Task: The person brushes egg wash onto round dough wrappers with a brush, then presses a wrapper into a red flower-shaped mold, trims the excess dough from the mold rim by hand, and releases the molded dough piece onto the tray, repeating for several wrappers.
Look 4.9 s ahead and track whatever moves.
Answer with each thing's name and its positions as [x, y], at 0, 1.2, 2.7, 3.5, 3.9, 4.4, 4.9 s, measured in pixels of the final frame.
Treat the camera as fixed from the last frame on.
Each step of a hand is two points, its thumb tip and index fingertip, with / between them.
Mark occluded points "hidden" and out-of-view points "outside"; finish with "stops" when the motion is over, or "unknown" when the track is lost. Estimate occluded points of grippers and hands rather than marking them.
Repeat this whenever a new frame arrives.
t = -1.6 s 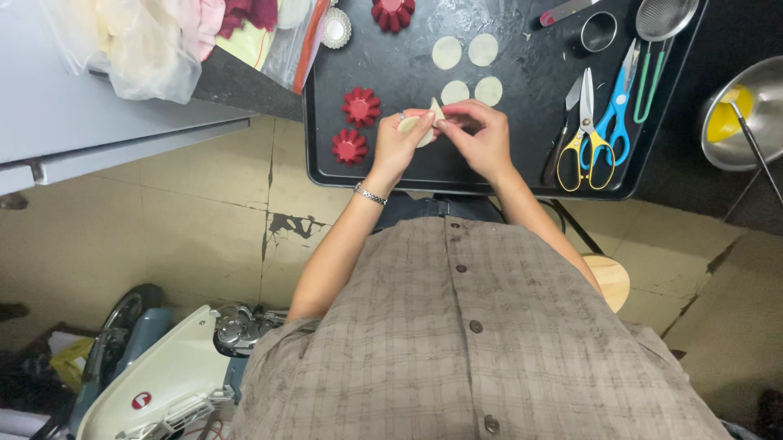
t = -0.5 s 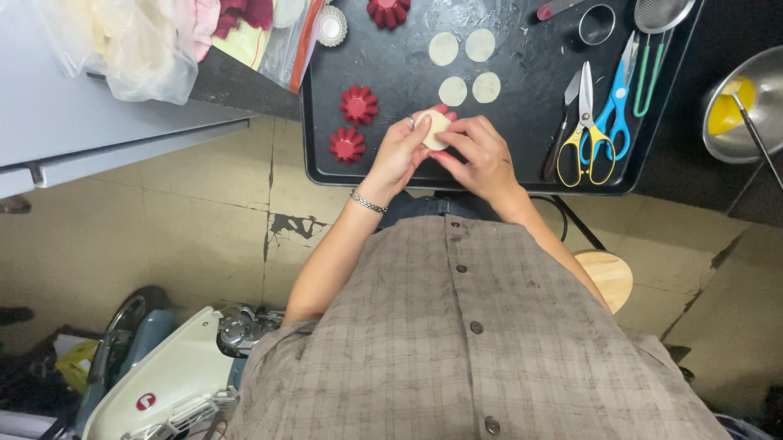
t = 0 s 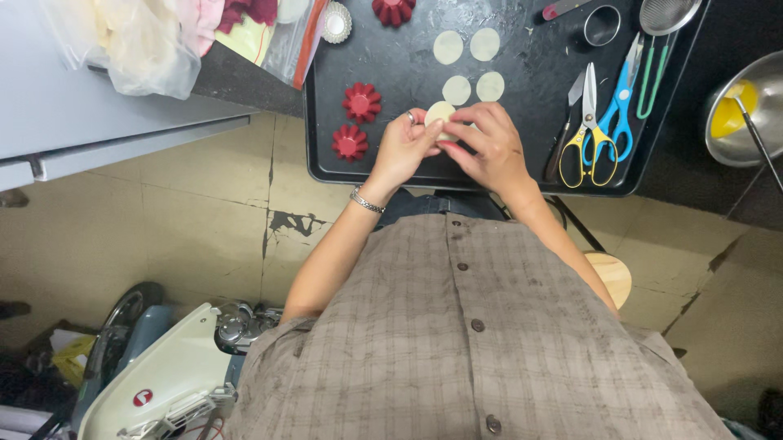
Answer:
steel bowl of egg wash: [749, 110] [749, 110] [751, 106] [434, 109] [357, 88] [342, 90] [339, 94]
long black-handled brush: [757, 142] [757, 142] [782, 123] [527, 100] [565, 64] [566, 90] [505, 111]
round dough wrapper: [440, 121] [423, 143] stops
round dough wrapper: [440, 119] [433, 116] [415, 110] stops
round dough wrapper: [440, 119] [437, 112] [429, 73] stops
left hand: [440, 123]/[442, 118] [427, 108]/[435, 98] [482, 123]/[485, 113] [379, 119]/[371, 135] [320, 109]/[319, 125] [307, 118]/[307, 133] [305, 123]/[306, 138]
right hand: [448, 144]/[450, 125] [450, 113]/[450, 104] [739, 153]/[725, 146] [498, 87]/[491, 89] [550, 46]/[546, 45] [557, 70]/[556, 68] [497, 93]/[496, 91]

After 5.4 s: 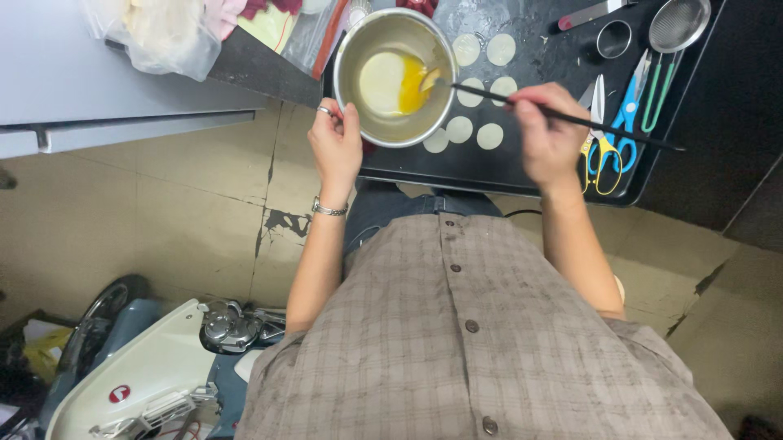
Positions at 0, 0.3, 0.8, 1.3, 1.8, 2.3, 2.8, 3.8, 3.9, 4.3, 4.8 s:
steel bowl of egg wash: [395, 78] [374, 78] [378, 84] [378, 77] [344, 77] [355, 81] [366, 83] [344, 90] [345, 88] [340, 87] [336, 88]
long black-handled brush: [551, 112] [580, 84] [581, 140] [585, 133] [504, 162] [544, 194] [563, 193] [510, 178] [490, 181] [502, 182] [482, 144]
left hand: [350, 104]/[344, 123] [331, 105]/[329, 122] [335, 110]/[333, 127] [333, 107]/[331, 124] [302, 109]/[302, 126] [311, 112]/[309, 127] [322, 112]/[320, 129] [304, 124]/[304, 140] [303, 122]/[303, 139] [301, 122]/[301, 138] [296, 124]/[297, 140]
right hand: [523, 101]/[516, 99] [568, 72]/[565, 71] [562, 122]/[556, 122] [567, 114]/[558, 114] [483, 151]/[481, 148] [532, 177]/[527, 176] [547, 174]/[542, 171] [497, 167]/[494, 165] [482, 177]/[482, 174] [481, 170]/[477, 169] [471, 139]/[469, 136]

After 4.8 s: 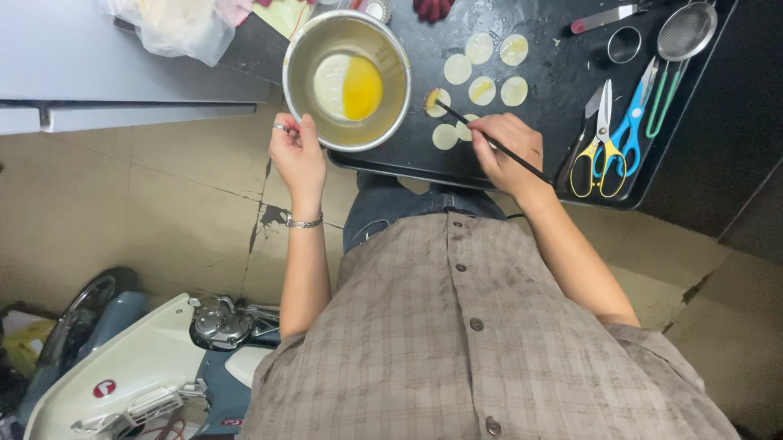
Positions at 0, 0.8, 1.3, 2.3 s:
steel bowl of egg wash: [346, 81] [362, 79] [358, 82] [373, 77]
long black-handled brush: [492, 142] [555, 135] [507, 107] [590, 99]
left hand: [304, 115]/[305, 132] [317, 109]/[316, 127] [314, 115]/[313, 130] [327, 107]/[324, 123]
right hand: [481, 136]/[479, 133] [538, 118]/[534, 116] [499, 104]/[497, 101] [573, 81]/[568, 79]

